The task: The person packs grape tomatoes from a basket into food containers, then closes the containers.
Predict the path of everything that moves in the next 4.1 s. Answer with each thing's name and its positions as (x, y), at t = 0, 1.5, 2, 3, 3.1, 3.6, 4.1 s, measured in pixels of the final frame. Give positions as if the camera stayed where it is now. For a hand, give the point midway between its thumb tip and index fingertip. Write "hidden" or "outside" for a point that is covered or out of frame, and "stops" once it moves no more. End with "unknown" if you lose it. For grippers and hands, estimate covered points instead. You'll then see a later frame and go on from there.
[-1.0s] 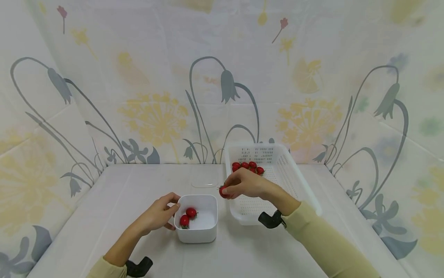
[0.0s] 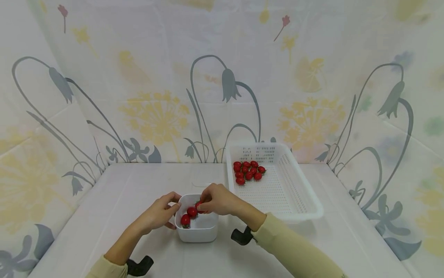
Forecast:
right hand: (201, 206) (196, 210) (203, 206) (233, 194) (236, 191) (249, 176) (251, 174)

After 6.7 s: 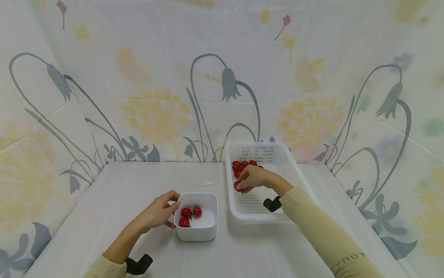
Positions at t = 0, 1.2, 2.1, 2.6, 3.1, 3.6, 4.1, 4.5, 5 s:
red grape tomato: (237, 185) (223, 188) (195, 205) (195, 209) (195, 214) (195, 219) stops
right hand: (239, 187) (223, 189) (197, 208) (195, 214) (193, 215) (205, 203) (222, 198) (244, 187) (263, 174)

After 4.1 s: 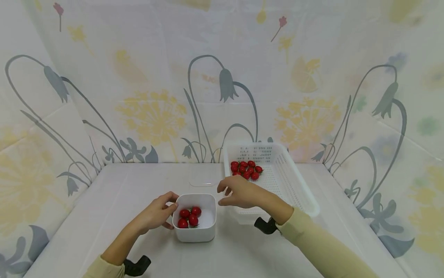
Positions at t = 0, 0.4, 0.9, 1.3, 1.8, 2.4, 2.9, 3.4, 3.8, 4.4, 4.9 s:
red grape tomato: (255, 176) (255, 176) (255, 176) (255, 176) (255, 176) (254, 175) (253, 177) (250, 182) (248, 182) (241, 182) (234, 184)
right hand: (221, 198) (242, 187) (261, 174) (264, 173) (263, 175) (257, 175) (254, 177) (250, 183) (249, 182) (243, 181) (236, 184)

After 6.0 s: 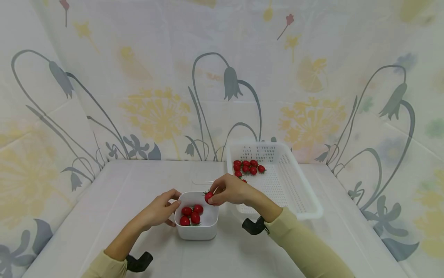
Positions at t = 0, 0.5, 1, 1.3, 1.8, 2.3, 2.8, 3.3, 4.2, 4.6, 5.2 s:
red grape tomato: (209, 198) (196, 200) (192, 205) (191, 206) (193, 209) stops
right hand: (211, 199) (199, 202) (194, 209) (194, 210) (203, 202) (217, 196) (237, 185) (252, 174) (250, 181) (245, 183) (244, 186)

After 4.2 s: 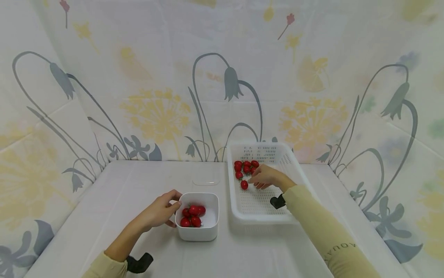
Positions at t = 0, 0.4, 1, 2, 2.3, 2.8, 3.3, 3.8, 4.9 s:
red grape tomato: (244, 185) (244, 186) (244, 186) (240, 185) (240, 183) (234, 182) (216, 191) (197, 204) (190, 208)
right hand: (251, 181) (246, 184) (245, 186) (241, 185) (242, 183) (235, 181) (217, 191) (198, 204) (189, 213)

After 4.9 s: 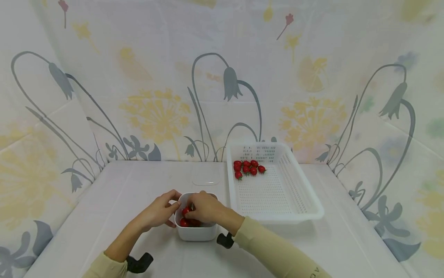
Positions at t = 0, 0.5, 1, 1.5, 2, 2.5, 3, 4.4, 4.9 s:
right hand: (188, 213) (196, 203) (215, 196) (233, 186) (248, 175) (248, 174) (245, 176) (239, 179) (239, 179)

